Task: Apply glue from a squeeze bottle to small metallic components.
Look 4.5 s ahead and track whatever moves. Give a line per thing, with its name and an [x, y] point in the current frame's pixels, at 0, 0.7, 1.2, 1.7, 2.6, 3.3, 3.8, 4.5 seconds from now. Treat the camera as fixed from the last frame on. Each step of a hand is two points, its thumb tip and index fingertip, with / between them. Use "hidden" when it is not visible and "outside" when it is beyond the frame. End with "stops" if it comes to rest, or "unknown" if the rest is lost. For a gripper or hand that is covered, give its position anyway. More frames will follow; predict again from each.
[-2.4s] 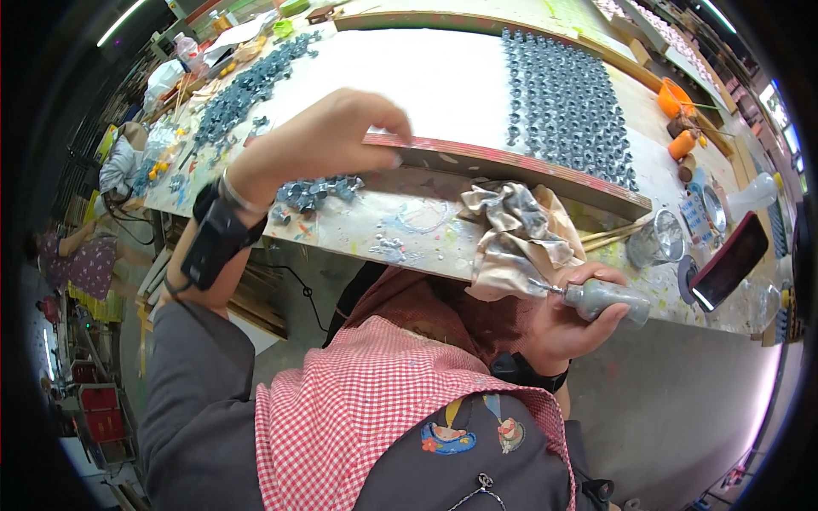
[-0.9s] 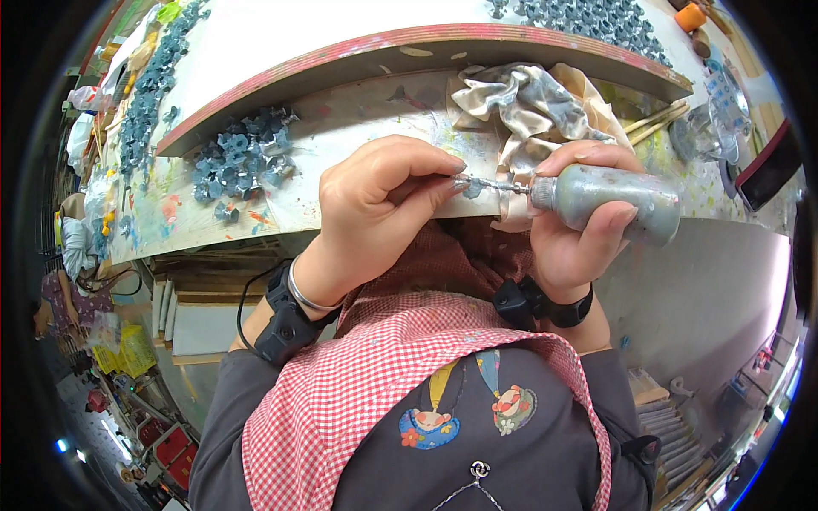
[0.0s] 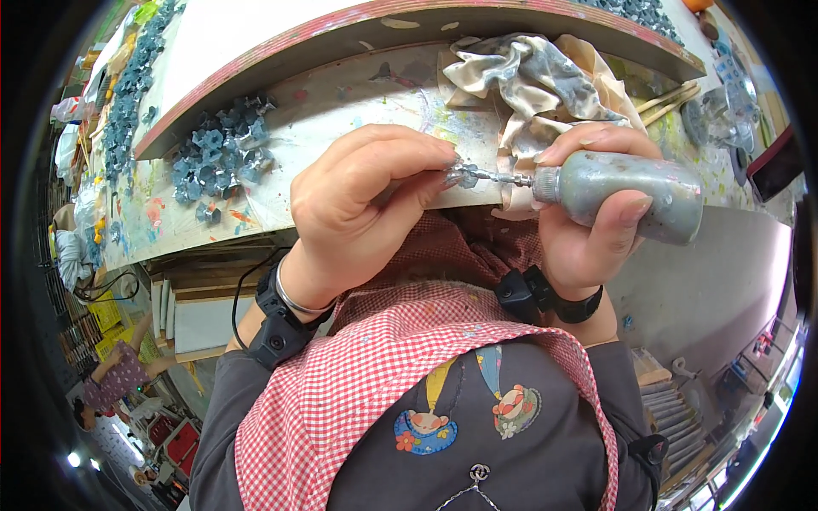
grey squeeze bottle with needle tip: [624, 194] [613, 210] [604, 215] [593, 207] [601, 212] [601, 210] [590, 215] [598, 209]
small blue-grey metallic component: [465, 176] [458, 179] [452, 180] [448, 183] [442, 188] [441, 195] stops
left hand: [432, 174]/[442, 155] [424, 188]/[439, 176] [413, 195]/[435, 182] unknown
right hand: [646, 215]/[590, 129] [631, 245]/[575, 142] [621, 253]/[569, 144] [629, 247]/[564, 139] [618, 246]/[564, 144] [618, 241]/[562, 146] [618, 256]/[557, 148] [629, 240]/[564, 146]

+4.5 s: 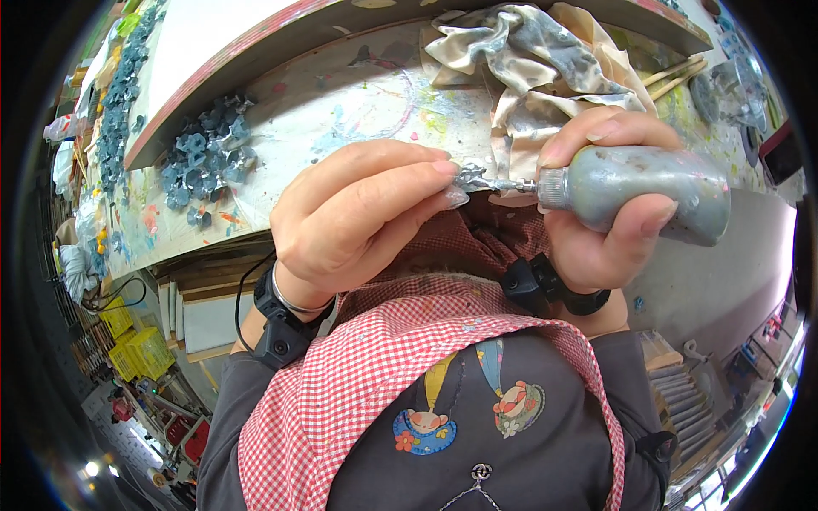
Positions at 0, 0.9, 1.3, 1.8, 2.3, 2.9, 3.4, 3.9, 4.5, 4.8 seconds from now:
grey squeeze bottle with needle tip: [642, 188] [652, 207] [661, 201] [645, 170] [653, 192] [659, 193] [654, 194] [661, 203] [645, 198] [633, 179]
small blue-grey metallic component: [469, 176] [455, 172] [453, 165] [457, 170] [461, 173] [463, 176] [464, 167] [455, 157] [459, 169] [462, 173]
left hand: [441, 194]/[449, 166] [416, 185]/[411, 158] [420, 188]/[416, 163] [423, 190]/[424, 179] [424, 192]/[430, 180] [425, 197]/[430, 179] [415, 192]/[428, 164] [414, 180]/[428, 147] [427, 161]/[433, 140] [436, 166]/[437, 145]
right hand: [679, 224]/[599, 118] [685, 256]/[619, 125] [705, 246]/[632, 125] [687, 190]/[588, 105] [695, 231]/[607, 117] [710, 237]/[621, 121] [702, 234]/[616, 110] [706, 259]/[651, 134] [691, 250]/[615, 118] [673, 220]/[593, 101]

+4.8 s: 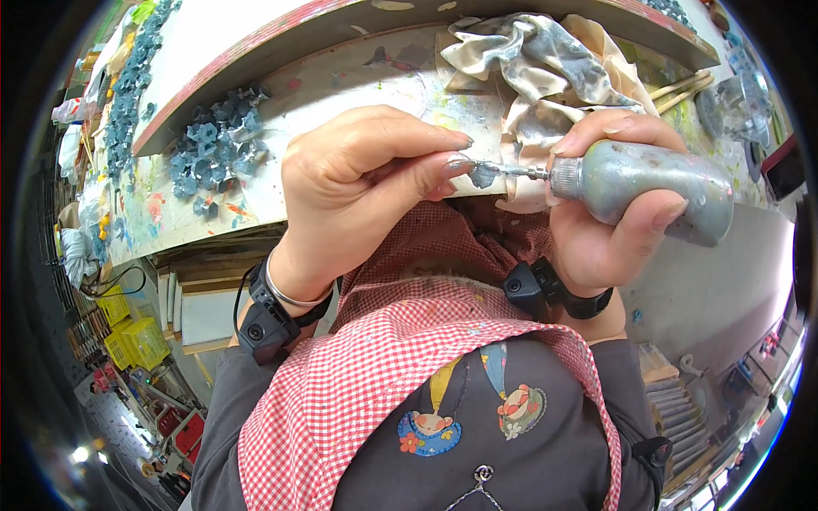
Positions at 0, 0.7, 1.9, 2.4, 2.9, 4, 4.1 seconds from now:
grey squeeze bottle with needle tip: [648, 185] [654, 198] [648, 204] [647, 209] [662, 214] [652, 207] [649, 203]
right hand: [685, 223]/[611, 111] [683, 231]/[616, 126] [673, 244]/[611, 129] [671, 249]/[610, 133] [698, 264]/[629, 141] [681, 246]/[612, 133] [676, 240]/[608, 130]

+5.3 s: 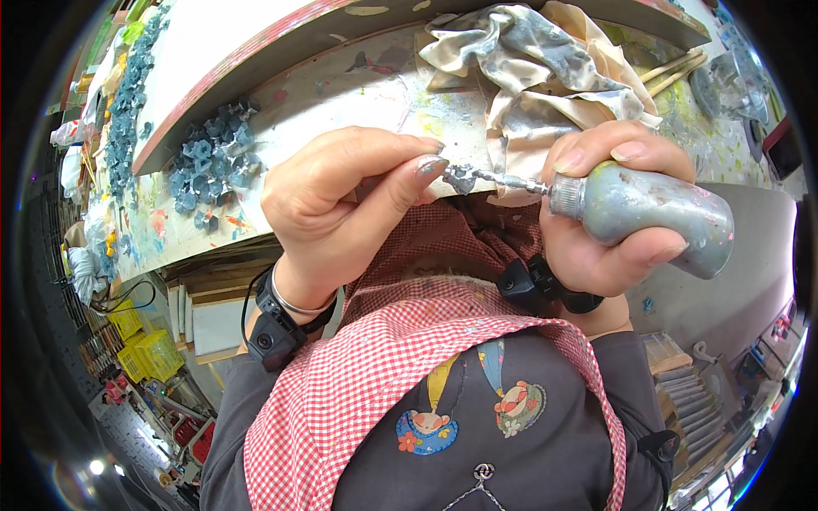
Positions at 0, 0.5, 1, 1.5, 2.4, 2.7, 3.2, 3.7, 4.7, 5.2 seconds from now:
grey squeeze bottle with needle tip: [645, 210] [654, 195] [649, 186] [670, 194] [724, 228] [721, 231] [709, 211] [708, 208] [714, 224] [712, 223]
small blue-grey metallic component: [459, 178] [462, 163] [466, 167] [457, 157] outside outside outside outside outside hidden
left hand: [422, 165]/[426, 146] [410, 176]/[417, 152] [421, 183]/[424, 155] [416, 176]/[415, 149] outside outside outside outside outside outside
right hand: [684, 279]/[627, 136] [699, 257]/[627, 126] [687, 219]/[606, 109] [716, 237]/[644, 130] [749, 258]/[710, 170] [745, 255]/[710, 177] [734, 234]/[696, 158] [734, 238]/[692, 157] [744, 255]/[696, 167] [740, 258]/[698, 162]

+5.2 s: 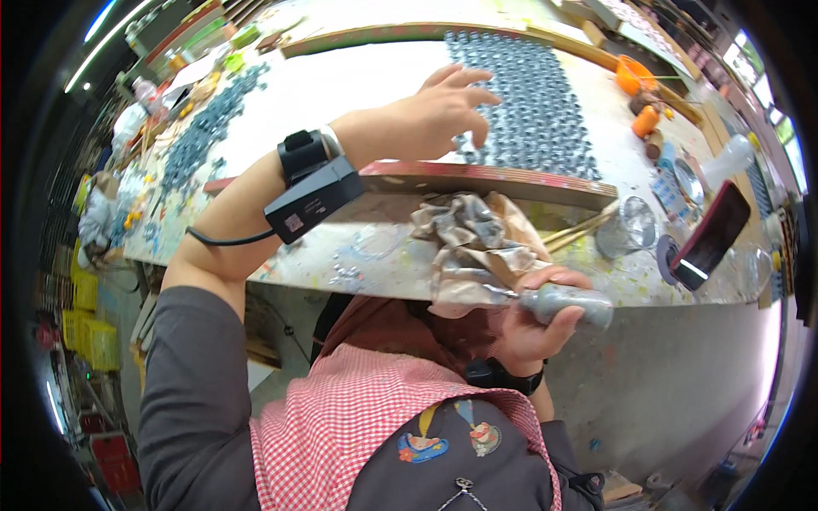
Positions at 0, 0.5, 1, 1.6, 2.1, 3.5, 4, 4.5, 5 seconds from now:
grey squeeze bottle with needle tip: [567, 304] [572, 306] [564, 304] [543, 301] [519, 295] [508, 297] [499, 295] stops
small blue-grey metallic component: hidden hidden hidden [362, 243] [421, 279] stops
left hand: [459, 138]/[475, 139] [308, 206]/[310, 194] [319, 214]/[332, 202] [360, 242]/[368, 228] [401, 281]/[410, 265] [400, 282]/[411, 275] [395, 286]/[410, 279] stops
right hand: [585, 316]/[563, 276] [595, 313]/[568, 275] [590, 314]/[562, 274] [566, 314]/[541, 268] [540, 311]/[510, 261] [520, 310]/[501, 264] [507, 307]/[496, 260] [509, 308]/[496, 259] [504, 313]/[493, 263]

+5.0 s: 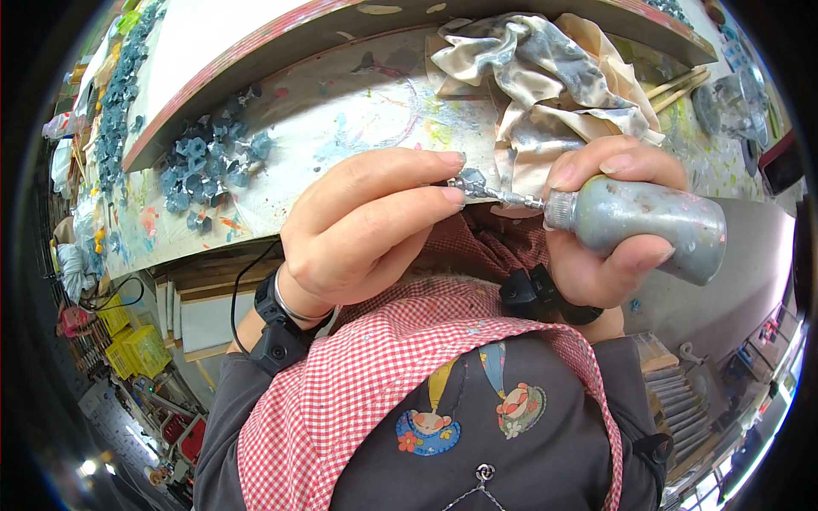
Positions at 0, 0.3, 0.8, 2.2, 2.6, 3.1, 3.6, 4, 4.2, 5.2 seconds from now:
grey squeeze bottle with needle tip: [642, 222] [640, 220] [641, 219] [641, 221] [637, 212] [655, 214] [648, 231] [661, 220] [657, 210] [646, 216]
left hand: [423, 195]/[451, 191] [425, 196]/[454, 192] [432, 199]/[454, 185] [428, 196]/[453, 167] [439, 196]/[461, 177] [433, 194]/[459, 177] [422, 195]/[435, 163] [421, 196]/[429, 184] [425, 194]/[438, 185] [427, 199]/[449, 193]
right hand: [669, 273]/[609, 143] [674, 277]/[613, 142] [671, 277]/[616, 147] [668, 278]/[613, 147] [658, 254]/[597, 137] [685, 249]/[618, 132] [678, 293]/[628, 150] [700, 273]/[634, 151] [695, 244]/[612, 135] [675, 254]/[608, 134]

